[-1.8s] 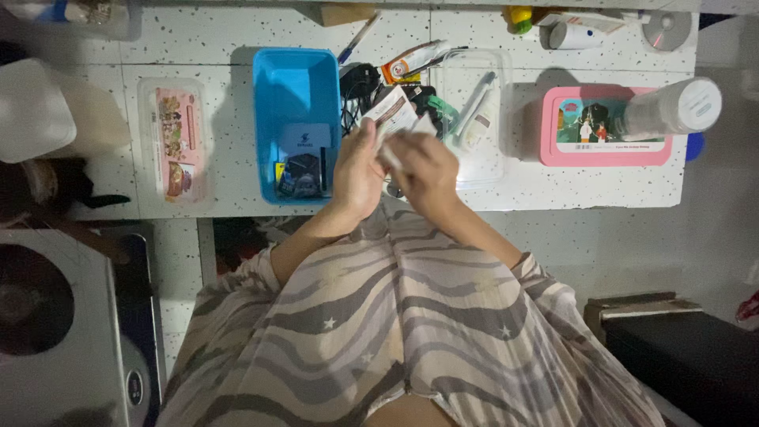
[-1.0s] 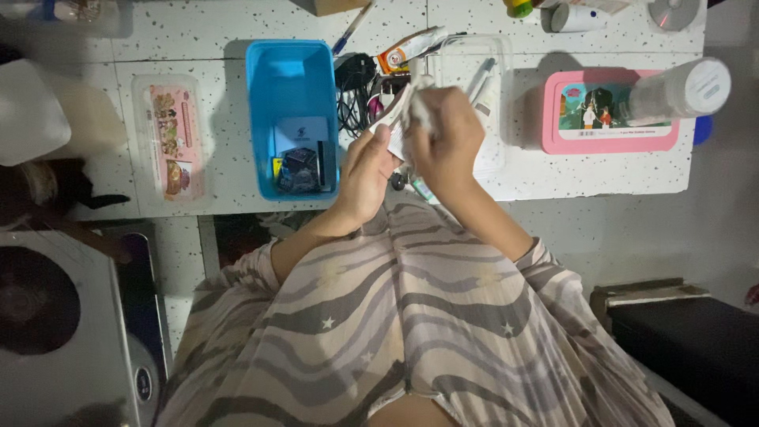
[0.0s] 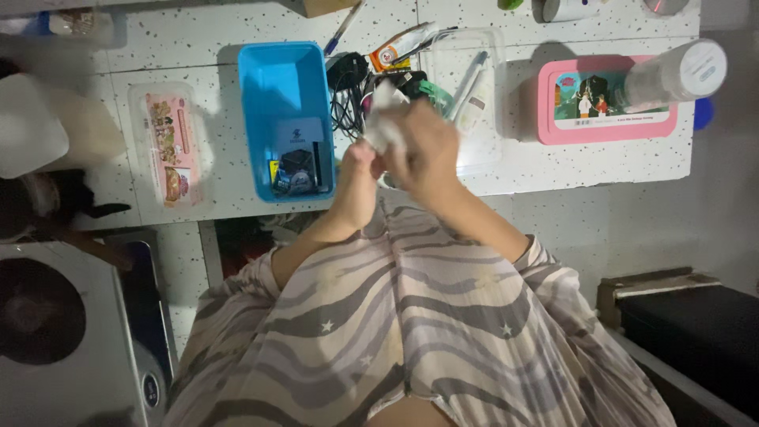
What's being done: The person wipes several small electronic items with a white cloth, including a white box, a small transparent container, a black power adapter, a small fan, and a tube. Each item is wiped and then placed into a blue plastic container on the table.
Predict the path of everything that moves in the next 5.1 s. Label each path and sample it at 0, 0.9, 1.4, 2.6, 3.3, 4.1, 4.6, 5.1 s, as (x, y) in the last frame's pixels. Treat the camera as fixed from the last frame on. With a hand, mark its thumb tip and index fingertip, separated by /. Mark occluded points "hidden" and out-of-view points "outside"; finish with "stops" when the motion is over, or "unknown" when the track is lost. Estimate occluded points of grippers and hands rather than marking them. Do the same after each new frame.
white Soffell sachet: (377, 125) (382, 121) (379, 132) (393, 152) (386, 145) (362, 130) (341, 161) (368, 170)
white cloth: (388, 113) (419, 92) (427, 142) (420, 173) (486, 122) (459, 134) stops
left hand: (352, 159)/(388, 159) (363, 132)/(391, 114) (350, 135)/(373, 116) (390, 182)/(393, 183) (376, 174)/(376, 174) (345, 141)/(330, 100) (323, 153)/(317, 147) (347, 161)/(350, 159)
right hand: (391, 136)/(379, 117) (409, 122)/(402, 89) (384, 142)/(410, 130) (403, 151)/(393, 135) (451, 118)/(443, 104) (397, 135)/(400, 113) (365, 156)/(365, 144) (390, 155)/(389, 154)

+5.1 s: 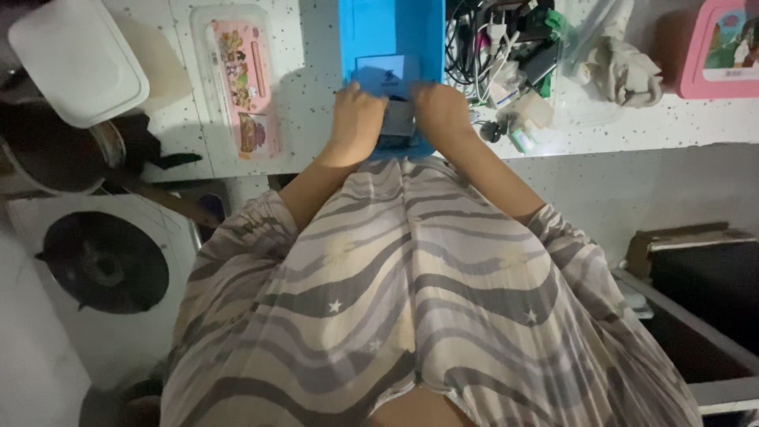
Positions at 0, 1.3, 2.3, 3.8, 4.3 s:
white Soffell sachet: (397, 119) hidden (281, 130) stops
left hand: (375, 107)/(378, 106) (399, 101)/(375, 43) (411, 109)/(385, 45) (399, 102)/(386, 76) (399, 105)/(392, 53)
right hand: (422, 102)/(421, 100) (397, 111)/(419, 54) (441, 90)/(453, 54) (452, 88)/(450, 71) (440, 106)/(470, 52)

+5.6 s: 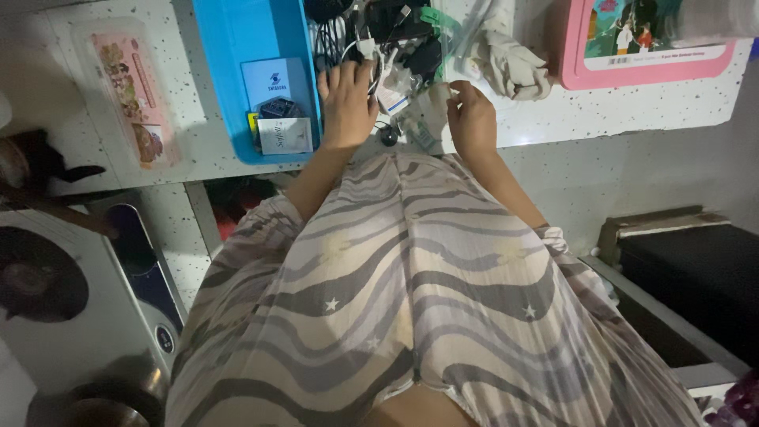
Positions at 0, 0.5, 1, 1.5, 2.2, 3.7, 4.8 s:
small transparent container with orange seal: (435, 104) (421, 116) (398, 106) (364, 87) (368, 91) (373, 85) (388, 90)
tiny clear bottle: hidden hidden hidden hidden hidden (464, 59) (441, 92)
left hand: (372, 100)/(369, 62) (400, 111)/(404, 91) (403, 105)/(404, 87) (362, 76)/(354, 78) (363, 81)/(358, 81) (360, 72)/(358, 62) (371, 78)/(376, 61)
right hand: (453, 101)/(453, 88) (437, 114)/(436, 99) (422, 108)/(424, 95) (418, 123)/(420, 118) (406, 147)/(386, 144) (461, 78)/(463, 53) (462, 78)/(464, 78)

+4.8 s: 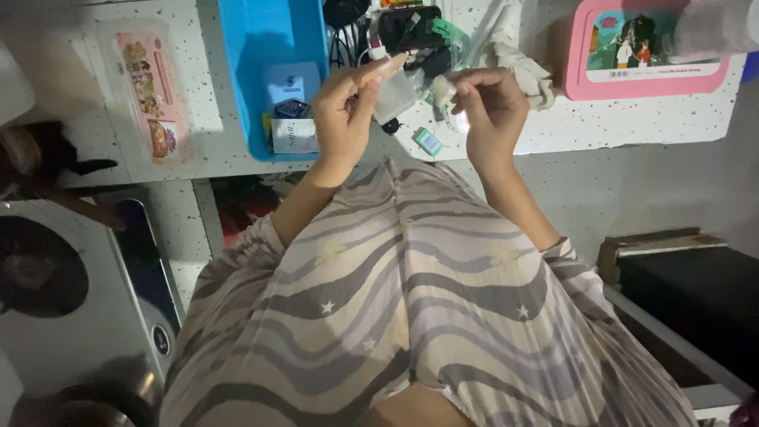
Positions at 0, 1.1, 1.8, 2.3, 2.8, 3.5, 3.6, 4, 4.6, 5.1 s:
small transparent container with orange seal: (390, 87) (400, 111) (376, 87) (387, 95) (418, 133) (410, 150) (415, 146) (407, 142) (427, 167) (426, 154)
small clear bag of metal bobbins: hidden hidden (455, 67) (452, 65) (431, 92) (424, 105) (443, 101) (471, 64) (450, 106) (437, 109)
tiny clear bottle: (441, 95) hidden (412, 126) stops
left hand: (374, 79)/(379, 62) (389, 102)/(393, 91) (364, 84)/(374, 73) (374, 91)/(374, 68) (407, 133)/(422, 117) (419, 140)/(425, 123) (402, 138)/(419, 121) (378, 136)/(409, 122) (412, 163)/(436, 145) (399, 147)/(421, 128)
right hand: (462, 82)/(464, 82) (423, 91)/(425, 70) (484, 54)/(461, 44) (472, 74)/(464, 42) (438, 100)/(441, 84) (455, 116)/(475, 115) (473, 85)/(486, 83) (473, 80)/(486, 66) (436, 111)/(445, 97) (439, 127)/(457, 125)

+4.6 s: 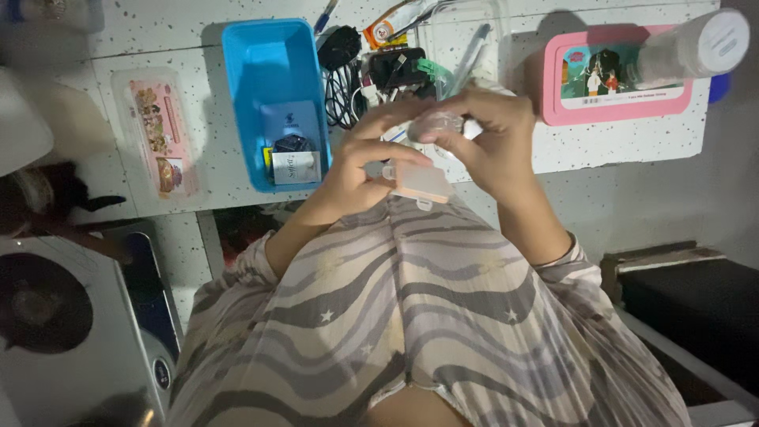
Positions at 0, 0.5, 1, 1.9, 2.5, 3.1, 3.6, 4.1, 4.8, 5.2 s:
small transparent container with orange seal: (420, 181) (418, 169) (418, 177) (392, 124) hidden hidden hidden hidden hidden hidden
small clear bag of metal bobbins: (436, 125) (426, 127) (417, 126) (431, 100) (422, 124) (414, 136) (406, 134) (405, 129) (407, 150) (401, 137)
left hand: (406, 179)/(426, 160) (393, 164)/(412, 145) (404, 173)/(418, 149) (377, 126)/(384, 113) (418, 139)/(421, 110) (410, 152)/(413, 119) (405, 138)/(398, 129) (411, 129)/(401, 119) (401, 131)/(395, 131) (399, 125)/(389, 125)
right hand: (424, 130)/(431, 116) (428, 144)/(443, 140) (433, 134)/(432, 127) (443, 108)/(442, 97) (425, 132)/(428, 129) (416, 139)/(418, 127) (412, 131)/(416, 120) (409, 129)/(412, 119) (414, 128)/(419, 113) (409, 143)/(406, 126)

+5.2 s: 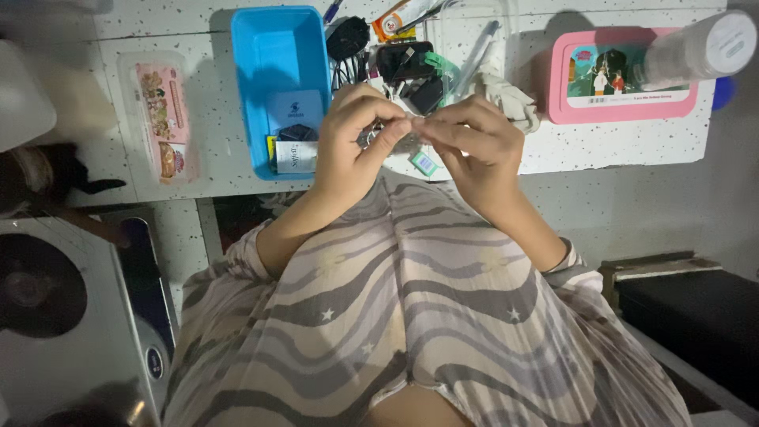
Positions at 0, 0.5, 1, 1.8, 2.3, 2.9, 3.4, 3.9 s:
small clear bag of metal bobbins: (412, 133) (421, 125) (435, 129) (417, 125) (416, 118) (437, 98) (472, 88) (484, 94)
left hand: (410, 121)/(400, 121) (414, 150)/(418, 130) (425, 147)/(435, 111) (416, 138)/(413, 107) (415, 133)/(407, 105) (359, 95)/(387, 86) (395, 139)/(399, 100) (393, 112)/(397, 105)
right hand: (418, 140)/(417, 123) (430, 141)/(437, 139) (444, 135)/(455, 124) (425, 128)/(435, 118) (425, 124)/(424, 109) (461, 87)/(445, 81) (462, 98)/(484, 81) (477, 106)/(502, 88)

